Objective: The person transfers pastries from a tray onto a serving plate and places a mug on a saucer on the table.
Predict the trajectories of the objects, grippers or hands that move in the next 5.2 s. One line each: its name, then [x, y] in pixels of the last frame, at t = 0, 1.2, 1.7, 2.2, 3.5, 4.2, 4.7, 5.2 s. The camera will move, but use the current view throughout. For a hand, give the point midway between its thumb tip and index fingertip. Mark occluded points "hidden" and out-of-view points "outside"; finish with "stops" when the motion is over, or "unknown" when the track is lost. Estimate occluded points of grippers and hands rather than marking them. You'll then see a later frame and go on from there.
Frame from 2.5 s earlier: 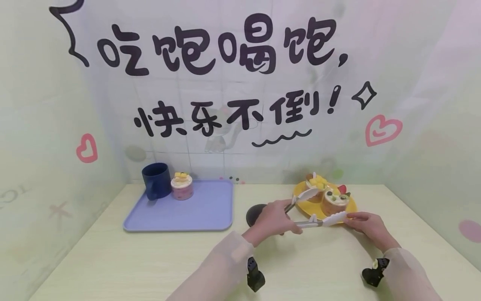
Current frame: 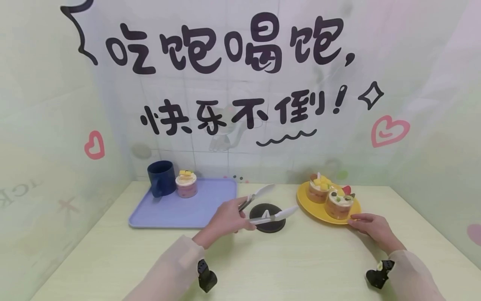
metal tongs with white tips: [259, 209] [236, 209] [229, 207] [221, 206] [204, 203] [190, 203] [182, 200] [175, 198]
left hand: [246, 211] [225, 211] [219, 209] [211, 209] [191, 205] [177, 206] [169, 205] [162, 202]

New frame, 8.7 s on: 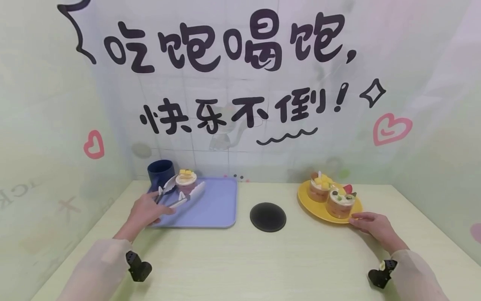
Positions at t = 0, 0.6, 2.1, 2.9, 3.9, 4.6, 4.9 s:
metal tongs with white tips: [171, 196] [174, 197] [173, 199] [175, 201] [186, 202] [196, 204] [202, 204]
small pink cake with yellow topping: [186, 183] [186, 183] [186, 183] [190, 184] [204, 185] [216, 186] [222, 187]
left hand: [160, 202] [165, 201] [162, 203] [164, 205] [174, 206] [184, 207] [189, 208]

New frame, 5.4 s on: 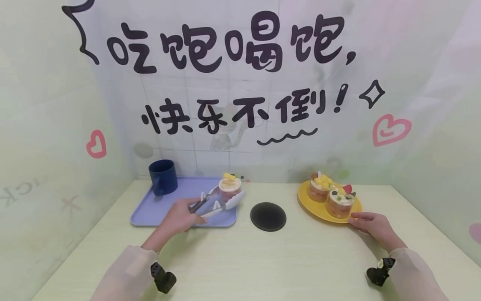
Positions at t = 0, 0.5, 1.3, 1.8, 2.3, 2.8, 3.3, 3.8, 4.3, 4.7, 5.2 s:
metal tongs with white tips: [210, 205] [214, 206] [226, 207] [232, 209] [239, 210] [249, 209] [258, 210] [265, 210] [275, 208] [282, 206] [285, 206]
small pink cake with yellow topping: [230, 187] [235, 188] [247, 190] [253, 193] [260, 195] [269, 195] [279, 195] [286, 196] [296, 194] [301, 193] [305, 194]
left hand: [197, 208] [202, 209] [215, 210] [220, 211] [227, 212] [236, 212] [246, 213] [255, 213] [265, 214] [271, 211] [276, 210]

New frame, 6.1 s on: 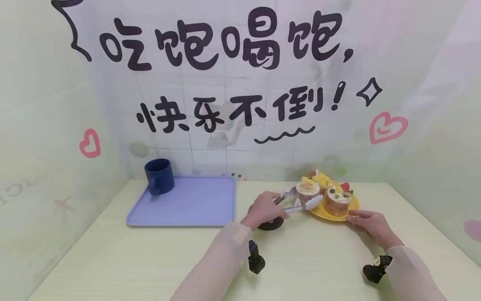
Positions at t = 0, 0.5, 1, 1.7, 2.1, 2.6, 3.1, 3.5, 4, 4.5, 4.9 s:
metal tongs with white tips: [290, 202] [294, 203] [296, 203] [299, 205] [299, 206] [299, 207] [298, 208] [296, 209] [293, 209] [291, 210] [286, 210]
small pink cake with yellow topping: [308, 192] [312, 192] [315, 192] [318, 195] stops
left hand: [281, 210] [284, 210] [286, 209] [288, 210] [288, 211] [287, 211] [284, 214] [282, 216] [281, 216] [278, 219] [274, 218]

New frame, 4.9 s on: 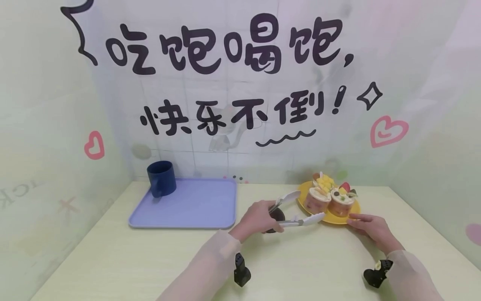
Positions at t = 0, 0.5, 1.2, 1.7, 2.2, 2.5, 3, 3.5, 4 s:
metal tongs with white tips: [287, 212] [276, 212] [266, 211] [258, 211] [253, 212] [249, 213] [238, 213] [228, 212] [214, 214]
left hand: [275, 220] [265, 221] [253, 214] [245, 212] [240, 213] [236, 215] [225, 214] [214, 215] [201, 216]

